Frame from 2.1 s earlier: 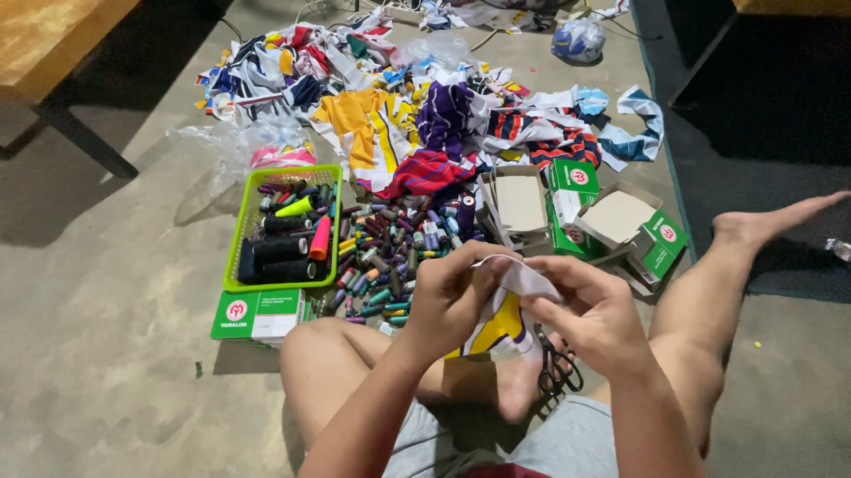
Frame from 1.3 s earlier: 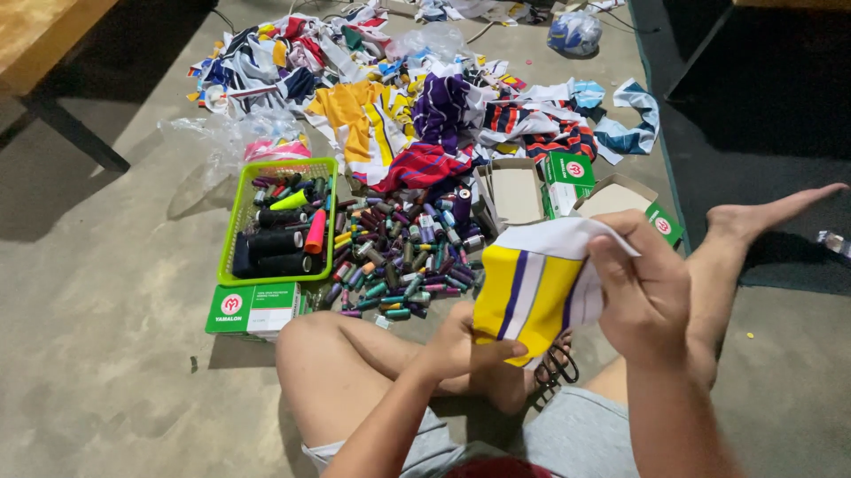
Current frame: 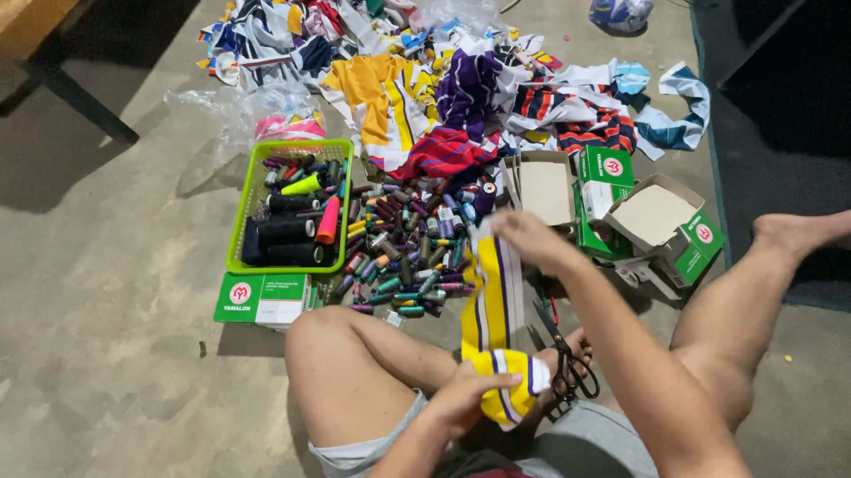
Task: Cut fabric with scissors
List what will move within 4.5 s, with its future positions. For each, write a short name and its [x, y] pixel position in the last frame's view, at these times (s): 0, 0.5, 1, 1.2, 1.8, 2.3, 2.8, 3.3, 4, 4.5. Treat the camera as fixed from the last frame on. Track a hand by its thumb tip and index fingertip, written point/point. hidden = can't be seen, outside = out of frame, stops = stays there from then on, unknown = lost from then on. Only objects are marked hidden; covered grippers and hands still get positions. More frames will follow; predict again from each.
yellow, white and purple striped fabric strip: [495, 332] [456, 266] [458, 276] [457, 272] [463, 218] [476, 258] [469, 259] [466, 252] stops
large black scissors: [564, 356] [564, 356] [564, 356] [564, 356] [564, 356] [564, 356] [564, 356] [564, 354] [566, 342] [528, 394]
left hand: [521, 375]/[518, 361] [492, 319]/[481, 311] [498, 366]/[491, 354] [492, 360]/[488, 343] [480, 224]/[480, 231] [495, 336]/[488, 313] [499, 342]/[499, 316] [491, 338]/[492, 306] [489, 337]/[487, 309] [486, 334]/[483, 306]
right hand: [490, 225]/[481, 234] [504, 290]/[509, 273] [504, 339]/[500, 337] [509, 341]/[503, 340] [500, 209]/[495, 200] [511, 319]/[510, 301] [513, 329]/[509, 314] [568, 390]/[580, 364] [564, 378]/[579, 356] [538, 418]/[514, 410]

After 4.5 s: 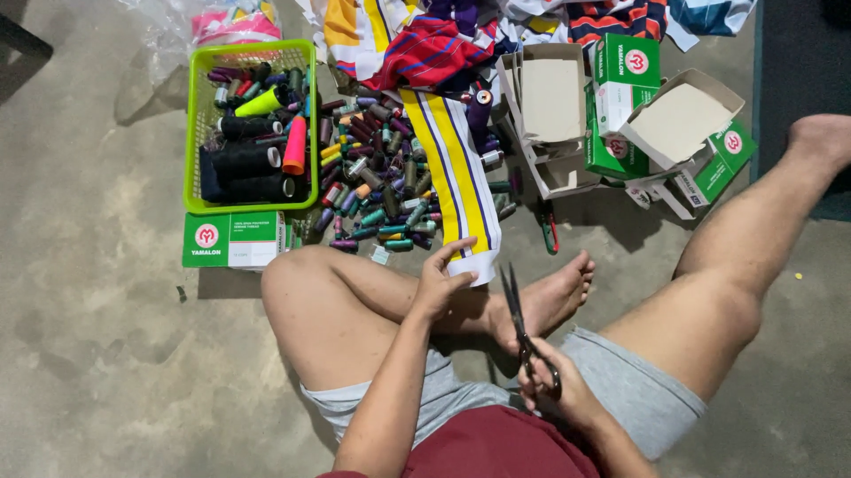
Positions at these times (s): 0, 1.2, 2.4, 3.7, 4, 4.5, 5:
large black scissors: [523, 336] [500, 345] stops
left hand: [478, 273]/[475, 242] [480, 281]/[481, 244] [484, 286]/[486, 247] [481, 292]/[492, 249] [479, 296]/[494, 250] [479, 297]/[495, 251] [488, 289]/[498, 259]
right hand: [532, 359]/[508, 348] [506, 369]/[492, 356] [495, 369]/[491, 354] stops

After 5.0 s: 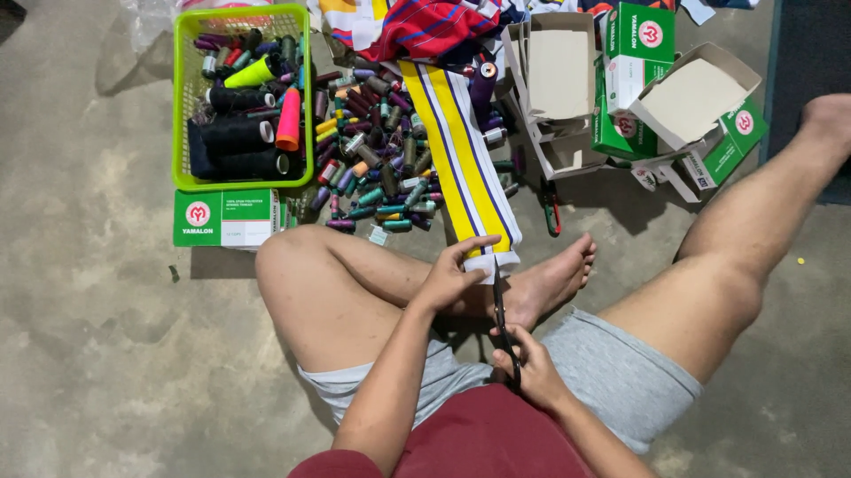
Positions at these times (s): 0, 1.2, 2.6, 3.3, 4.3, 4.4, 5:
yellow, white and purple striped fabric strip: [459, 162] [458, 167] [446, 165] [449, 185] [455, 196] stops
large black scissors: [501, 324] [501, 322] [513, 341] [506, 331] stops
left hand: [486, 271]/[498, 240] [486, 280]/[497, 233] [478, 254]/[480, 205] [484, 282]/[490, 218] [486, 295]/[492, 223] [486, 295]/[493, 223] [482, 292]/[482, 212]
right hand: [493, 351]/[491, 337] [491, 349]/[491, 340] [521, 389]/[488, 343] [496, 384]/[483, 340] [486, 385]/[484, 340] stops

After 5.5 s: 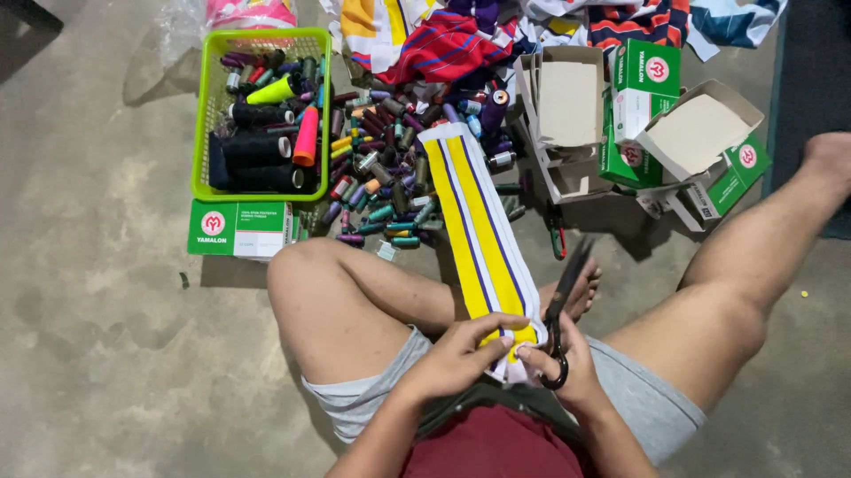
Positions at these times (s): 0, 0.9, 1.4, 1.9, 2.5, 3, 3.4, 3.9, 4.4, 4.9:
yellow, white and purple striped fabric strip: [479, 246] [478, 256] [484, 253] [494, 240] [505, 256] [504, 256] [503, 256] [506, 262] stops
large black scissors: [557, 313] [549, 261] [564, 309] [536, 377] [530, 375] [525, 373] stops
left hand: [510, 340]/[528, 324] [483, 304]/[493, 282] [496, 297]/[503, 254] [507, 289]/[506, 231] [515, 312]/[516, 247] [515, 316]/[516, 246] [514, 312]/[513, 240] [514, 323]/[515, 247] stops
right hand: [519, 348]/[531, 319] [519, 300]/[534, 265] [541, 319]/[553, 286] [558, 436]/[513, 385] [518, 420]/[505, 372] [506, 420]/[502, 371] [507, 422]/[499, 373] [506, 423]/[500, 372] [504, 420]/[502, 374] [500, 412]/[501, 370]

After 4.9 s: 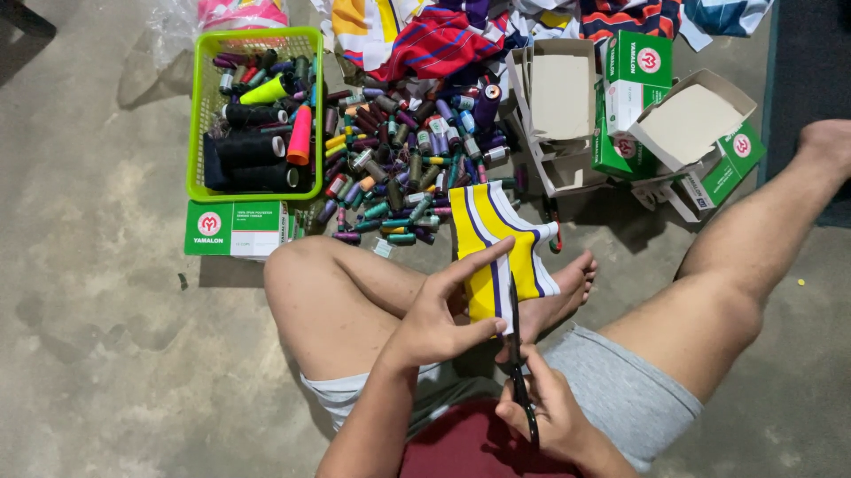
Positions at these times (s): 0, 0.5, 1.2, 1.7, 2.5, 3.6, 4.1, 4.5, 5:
yellow, white and purple striped fabric strip: [500, 256] [499, 256] [501, 273] [520, 194] [470, 218] [477, 232] [480, 235] [488, 242] [493, 250]
large black scissors: [519, 365] [517, 364] [569, 299] [686, 196] [544, 337] [520, 362] [523, 368] [527, 366] [521, 356]
left hand: [507, 318]/[511, 244] [506, 318]/[512, 245] [510, 329]/[519, 288] [503, 220]/[515, 189] [479, 269]/[496, 258] [484, 266]/[485, 228] [493, 284]/[489, 222] [503, 291]/[499, 223] [510, 304]/[507, 238]
right hand: [496, 404]/[496, 363] [492, 400]/[496, 362] [520, 331]/[547, 290] [577, 228]/[634, 177] [530, 371]/[531, 319] [510, 407]/[500, 352] [524, 419]/[499, 360] [524, 409]/[503, 357] [505, 401]/[497, 347]

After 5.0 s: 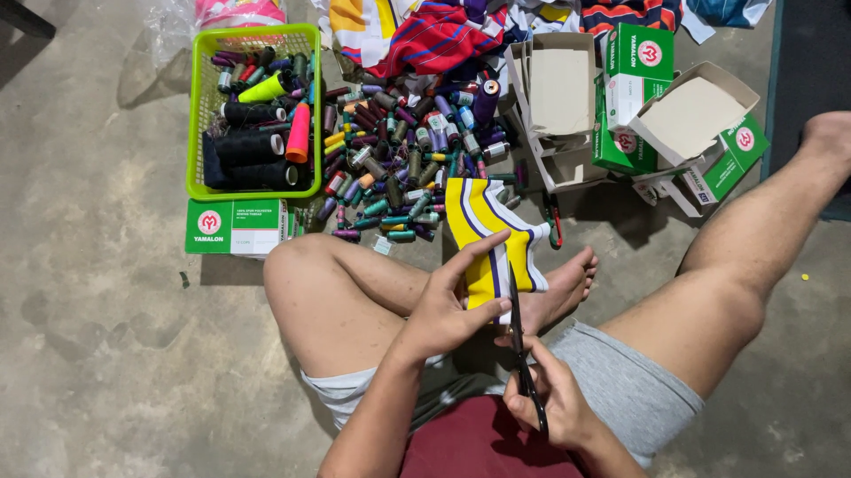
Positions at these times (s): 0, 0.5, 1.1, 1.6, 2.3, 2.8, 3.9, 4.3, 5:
yellow, white and purple striped fabric strip: [492, 247] [494, 251] [494, 251] [493, 252] [489, 255] [479, 260] [413, 214] [426, 207] [451, 223]
large black scissors: [521, 353] [521, 354] [519, 350] [521, 351] [568, 283] [550, 278] [544, 298] [517, 300] [525, 364]
left hand: [510, 301]/[507, 235] [514, 305]/[509, 238] [513, 309]/[509, 240] [511, 305]/[508, 238] [494, 321]/[501, 267] [476, 317]/[486, 277] [441, 268]/[443, 259] [446, 261]/[454, 256] [470, 262]/[462, 209]
right hand: [505, 398]/[497, 344] [505, 395]/[496, 341] [498, 390]/[495, 341] [497, 391]/[496, 344] [568, 282]/[566, 271] [523, 307]/[537, 280] [527, 325]/[540, 290] [504, 330]/[506, 291] [529, 423]/[503, 349]

